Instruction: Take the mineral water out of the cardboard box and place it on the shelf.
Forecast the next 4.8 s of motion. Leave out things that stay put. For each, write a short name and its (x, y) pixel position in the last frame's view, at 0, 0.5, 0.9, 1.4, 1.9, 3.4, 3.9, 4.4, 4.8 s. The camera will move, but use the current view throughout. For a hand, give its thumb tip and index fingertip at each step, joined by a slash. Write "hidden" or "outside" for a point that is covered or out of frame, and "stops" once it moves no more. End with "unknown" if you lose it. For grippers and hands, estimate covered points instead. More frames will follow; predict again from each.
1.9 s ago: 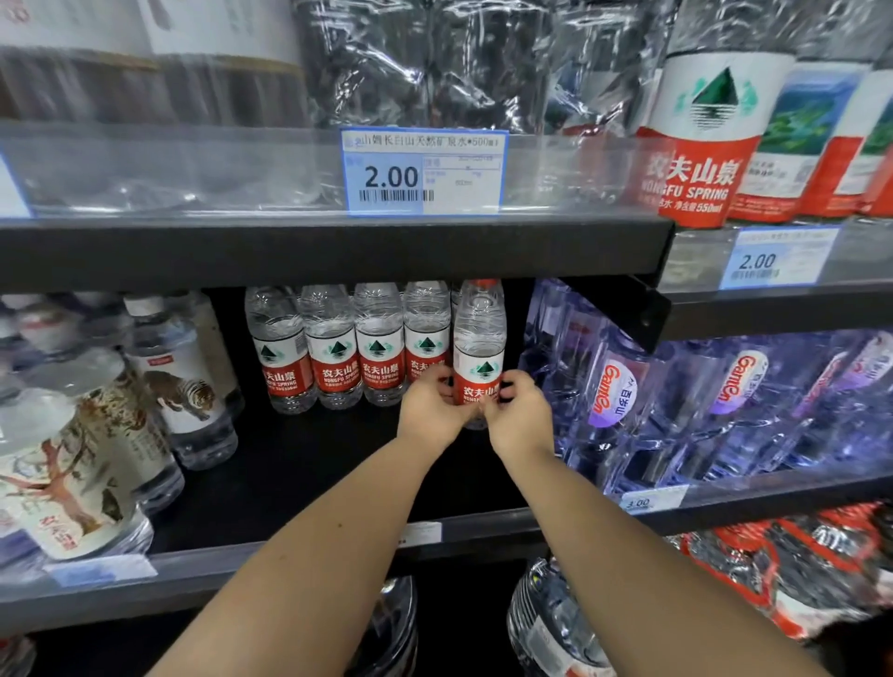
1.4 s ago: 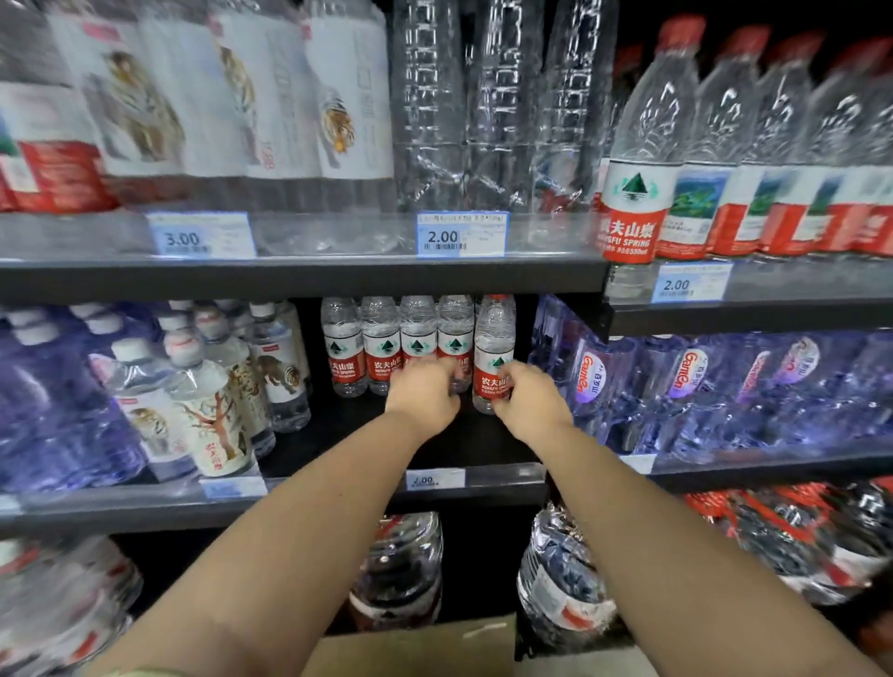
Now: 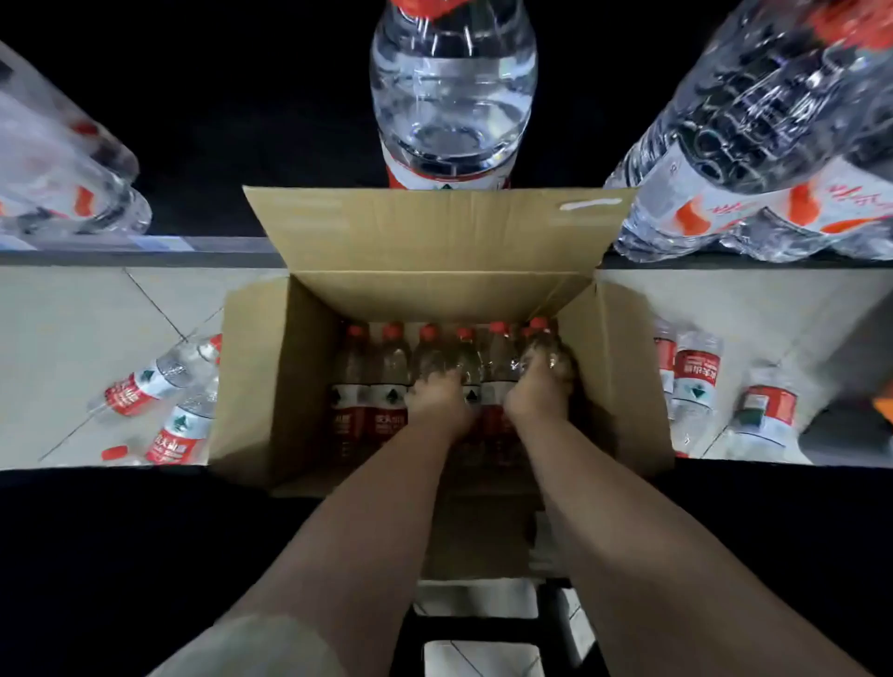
small red-label water bottle: (498, 384) (498, 384) (498, 384) (498, 384) (494, 398) (416, 248) hidden hidden outside
small red-label water bottle: (539, 377) (536, 378) (534, 383) (531, 388) (533, 393) (553, 311) hidden outside outside
left hand: (474, 406)/(453, 371) (519, 388)/(496, 383) (471, 393)/(476, 381) (492, 359)/(480, 345) (526, 346)/(512, 344) (462, 180)/(433, 125) unknown
right hand: (515, 388)/(529, 350) (524, 393)/(548, 354) (518, 396)/(564, 361) (506, 393)/(553, 370) (508, 396)/(550, 370) (499, 346)/(536, 239) unknown

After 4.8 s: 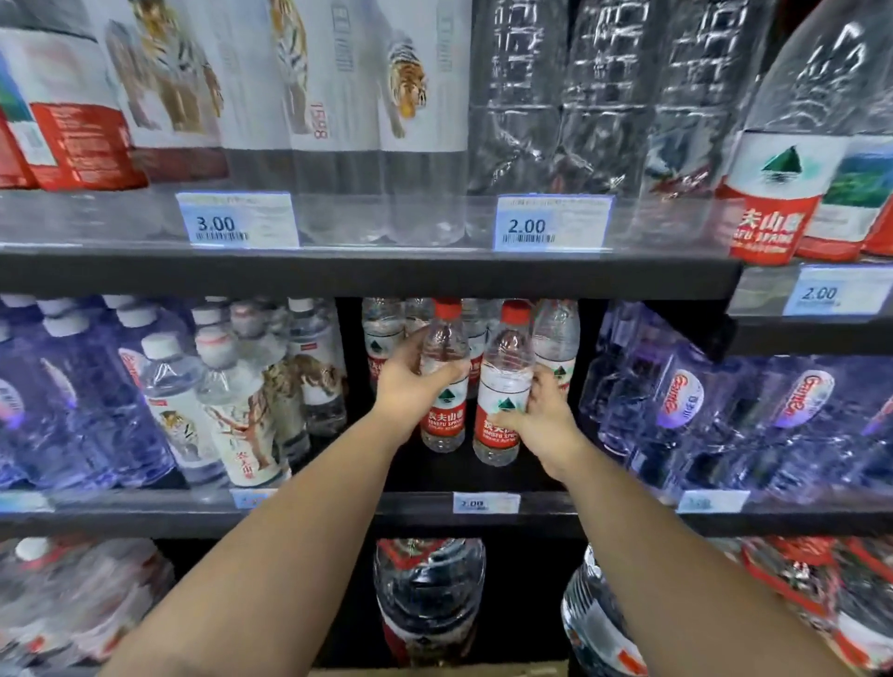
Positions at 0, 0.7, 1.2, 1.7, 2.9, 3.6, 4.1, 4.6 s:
small red-label water bottle: (445, 378) (462, 364) (466, 360) stops
small red-label water bottle: (504, 387) (508, 366) (510, 361) stops
left hand: (467, 365)/(435, 336) (469, 403)/(439, 380) (471, 399)/(442, 375) (427, 514)/(433, 481) outside outside outside outside
right hand: (488, 421)/(513, 369) (506, 396)/(527, 388) (508, 393)/(524, 392) (484, 532)/(493, 495) outside outside outside outside

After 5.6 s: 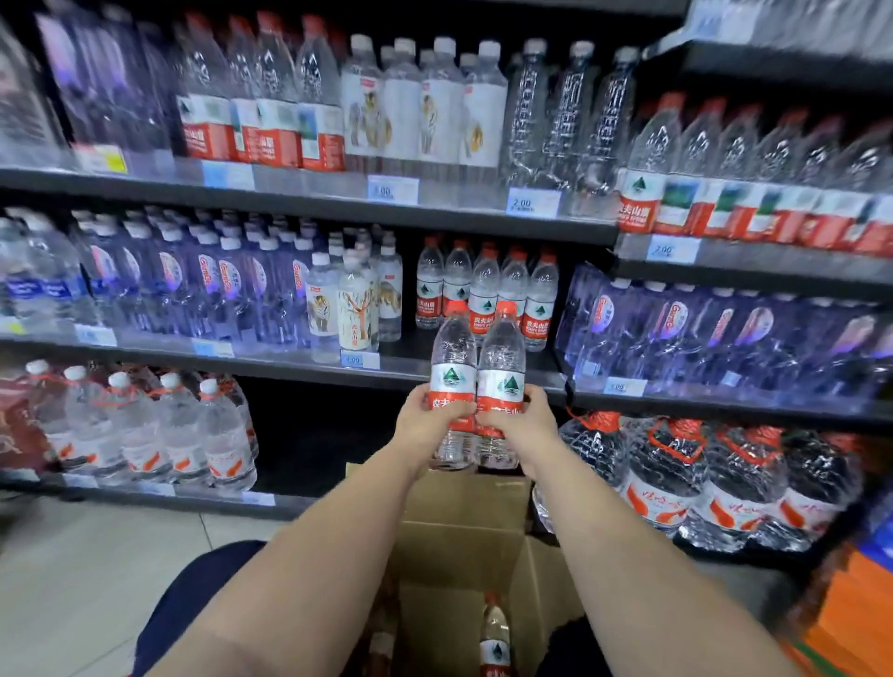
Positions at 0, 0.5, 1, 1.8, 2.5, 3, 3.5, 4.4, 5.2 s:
small red-label water bottle: (452, 387) (438, 303) (429, 306) (426, 300) (426, 294) (425, 285) stops
small red-label water bottle: (501, 387) (497, 310) (467, 310) (455, 304) (454, 297) (454, 289) stops
small red-label water bottle: (358, 610) (358, 610) (358, 610) (358, 610) (358, 610) (358, 610) (358, 610) (358, 610) (377, 626)
small red-label water bottle: (382, 635) (382, 635) (382, 635) (382, 635) (382, 635) (382, 635) (382, 635) (384, 628) (410, 654)
left hand: (476, 408)/(453, 392) (458, 316)/(439, 308) (441, 331)/(421, 306) (435, 330)/(417, 313) (424, 325)/(412, 311) (428, 316)/(429, 308) (433, 457)/(432, 439) (391, 641)/(376, 629) (394, 656)/(375, 664)
right hand: (474, 418)/(507, 390) (481, 336)/(507, 309) (448, 334)/(476, 310) (444, 331)/(461, 320) (453, 323)/(463, 326) (457, 330)/(460, 312) (455, 463)/(450, 444) (437, 654)/(451, 621) (388, 663)/(427, 665)

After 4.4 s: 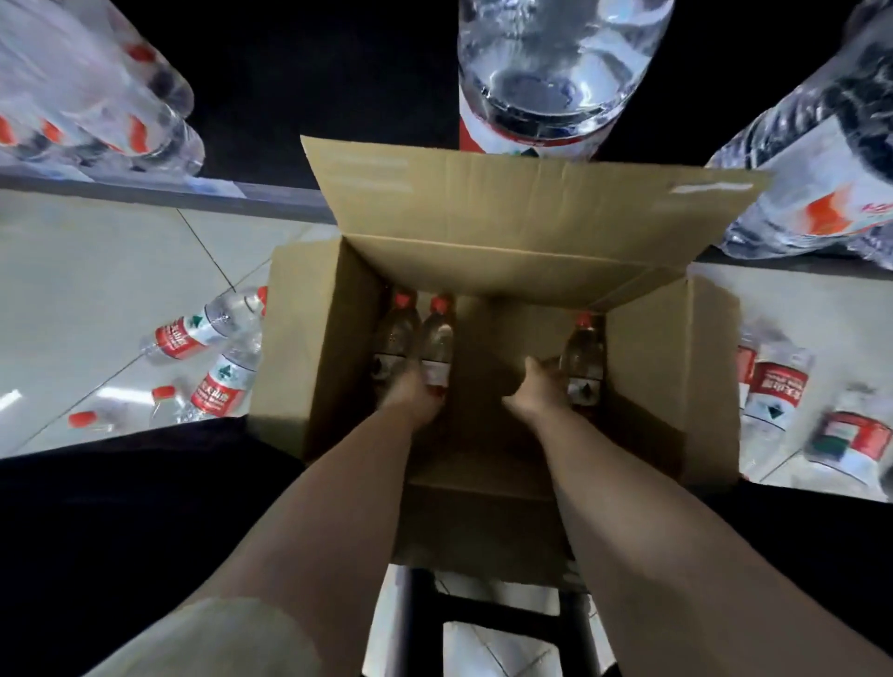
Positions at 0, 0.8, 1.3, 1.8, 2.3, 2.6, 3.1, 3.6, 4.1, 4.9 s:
small red-label water bottle: (395, 349) (426, 368) (422, 365) (437, 379) (495, 405) hidden hidden hidden outside outside
small red-label water bottle: (435, 360) (467, 369) (502, 374) (531, 393) hidden hidden hidden hidden hidden hidden
left hand: (443, 387)/(424, 364) (449, 392)/(428, 389) (445, 398)/(439, 392) (459, 402)/(461, 405) (567, 511)/(580, 419) unknown
right hand: (504, 399)/(525, 356) (443, 396)/(491, 387) (473, 404)/(516, 397) (499, 393)/(507, 393) (663, 495)/(678, 367) unknown

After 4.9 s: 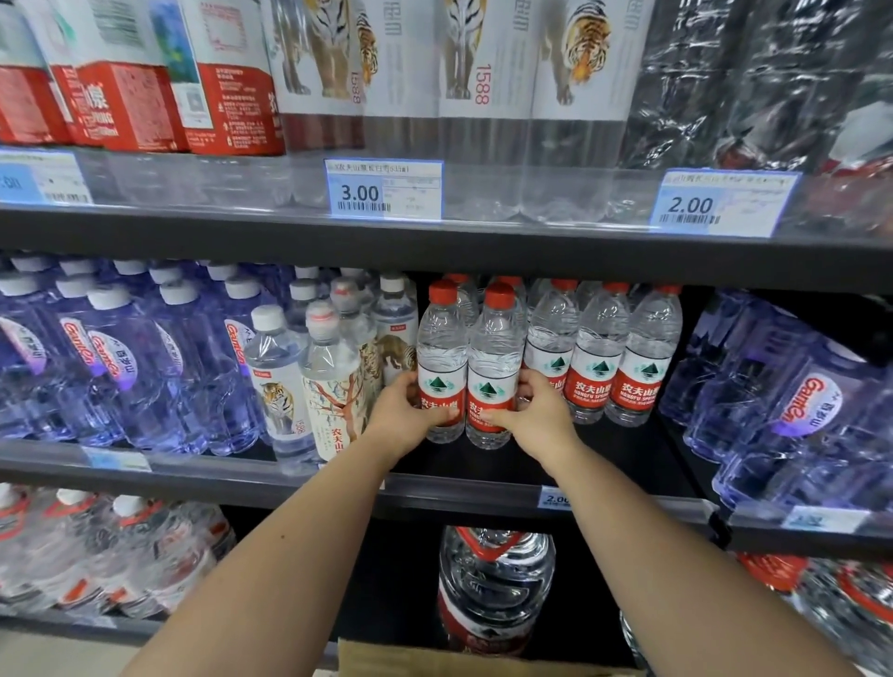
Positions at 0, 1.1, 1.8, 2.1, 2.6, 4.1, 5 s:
small red-label water bottle: outside outside outside outside outside (666, 475) (548, 372)
left hand: (457, 413)/(431, 379) outside outside outside outside (528, 484)/(504, 421) (500, 437)/(489, 406)
right hand: (482, 414)/(503, 376) outside outside outside outside (613, 497)/(622, 441) (543, 415)/(560, 384)

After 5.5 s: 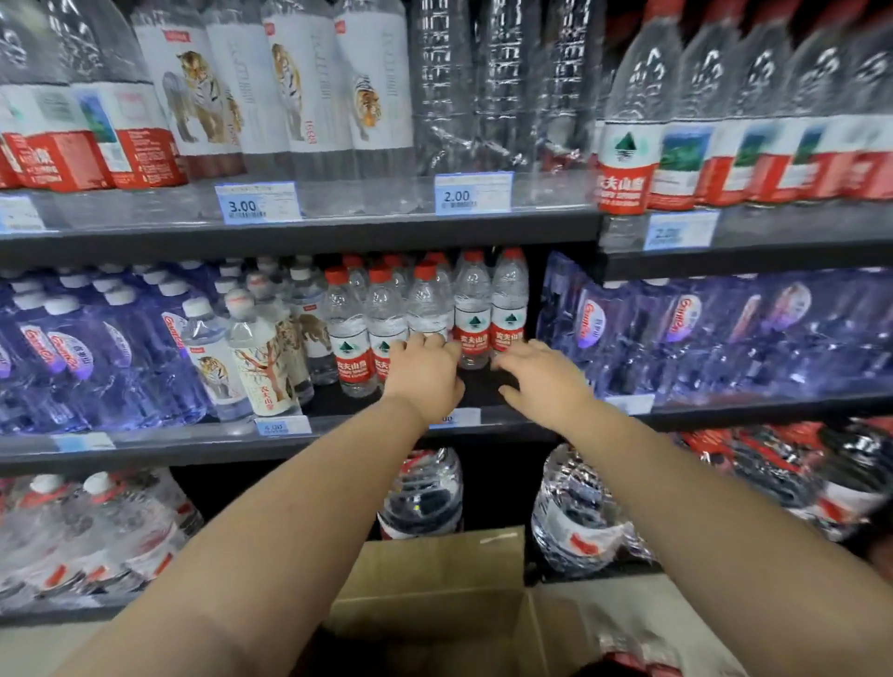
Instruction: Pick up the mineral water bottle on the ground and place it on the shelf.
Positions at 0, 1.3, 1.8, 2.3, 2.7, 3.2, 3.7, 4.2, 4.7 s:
small red-label water bottle: outside outside (662, 674) outside outside (735, 592) (666, 493) (470, 394) (420, 331)
small red-label water bottle: outside outside outside outside outside outside (727, 583) (555, 450) (482, 348)
left hand: (458, 377)/(450, 355) outside/(649, 665) outside/(628, 670) (641, 672)/(662, 644) outside/(645, 643) (734, 639)/(705, 589) (666, 559)/(628, 516) (489, 448)/(455, 428) (437, 372)/(409, 360)
right hand: (502, 388)/(494, 363) outside outside/(678, 666) outside outside outside/(764, 676) (818, 612)/(789, 551) (630, 440)/(585, 395) (555, 343)/(516, 316)

